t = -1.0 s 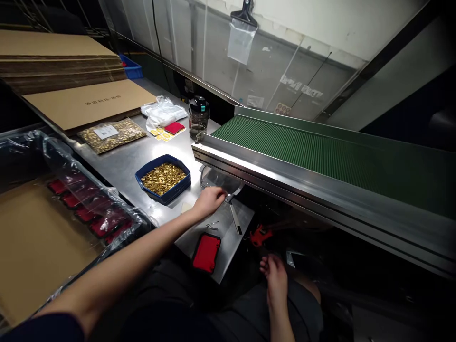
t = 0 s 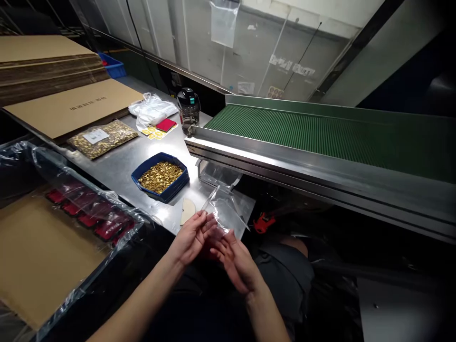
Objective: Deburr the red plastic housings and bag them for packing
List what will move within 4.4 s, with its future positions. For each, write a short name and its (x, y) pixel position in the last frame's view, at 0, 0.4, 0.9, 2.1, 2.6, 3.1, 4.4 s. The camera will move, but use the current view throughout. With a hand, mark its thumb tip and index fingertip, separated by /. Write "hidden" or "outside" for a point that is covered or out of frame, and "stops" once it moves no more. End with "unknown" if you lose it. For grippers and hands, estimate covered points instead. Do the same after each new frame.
red plastic housing with black rim: (212, 246) (212, 246) (212, 246) (212, 246) (212, 246) (213, 234) (205, 276)
small clear plastic bag: (223, 215) (218, 232) (240, 258) (198, 290) (179, 289) (186, 276) (191, 265)
left hand: (209, 214)/(207, 215) (212, 226)/(205, 226) (243, 269)/(226, 263) (187, 277)/(184, 279) (176, 288)/(166, 295) (181, 274)/(171, 278) (193, 279)/(199, 273)
right hand: (230, 230)/(216, 230) (233, 233)/(227, 232) (235, 268)/(235, 270) (219, 295)/(216, 293) (206, 268)/(202, 267) (215, 244)/(212, 244) (211, 294)/(206, 292)

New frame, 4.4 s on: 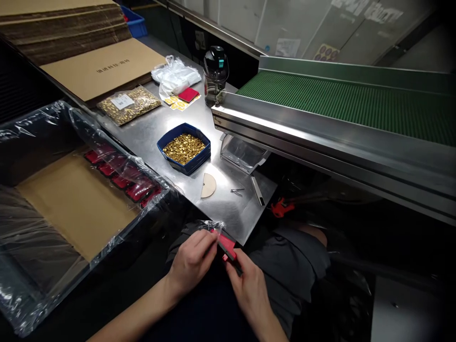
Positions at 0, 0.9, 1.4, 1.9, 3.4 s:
red plastic housing with black rim: (225, 246) (248, 227) (248, 231) (245, 226) hidden
small clear plastic bag: (213, 234) (246, 225) (247, 229) (245, 228) hidden
left hand: (215, 246)/(221, 242) (261, 254)/(267, 252) (238, 238)/(243, 240) (240, 254)/(251, 252) (195, 258)/(228, 237)
right hand: (230, 262)/(225, 259) (255, 243)/(262, 230) (256, 237)/(249, 235) (255, 233)/(247, 233) unknown

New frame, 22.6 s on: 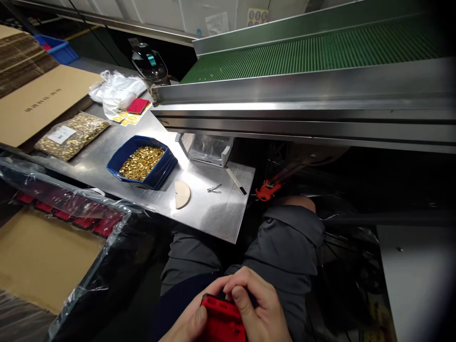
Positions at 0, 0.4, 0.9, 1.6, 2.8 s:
red plastic housing with black rim: (222, 322) (220, 323) (216, 322) (213, 315) (202, 322)
small metal clippers: (214, 189) (214, 189) (214, 189) (214, 189) (224, 240)
left hand: (206, 302)/(237, 275) (207, 295)/(239, 279) (202, 281)/(236, 274) (198, 274)/(232, 273) (184, 268)/(226, 281)
right hand: (233, 289)/(224, 299) (236, 287)/(220, 295) (257, 279)/(243, 286) (261, 260)/(261, 253) (226, 247)/(222, 234)

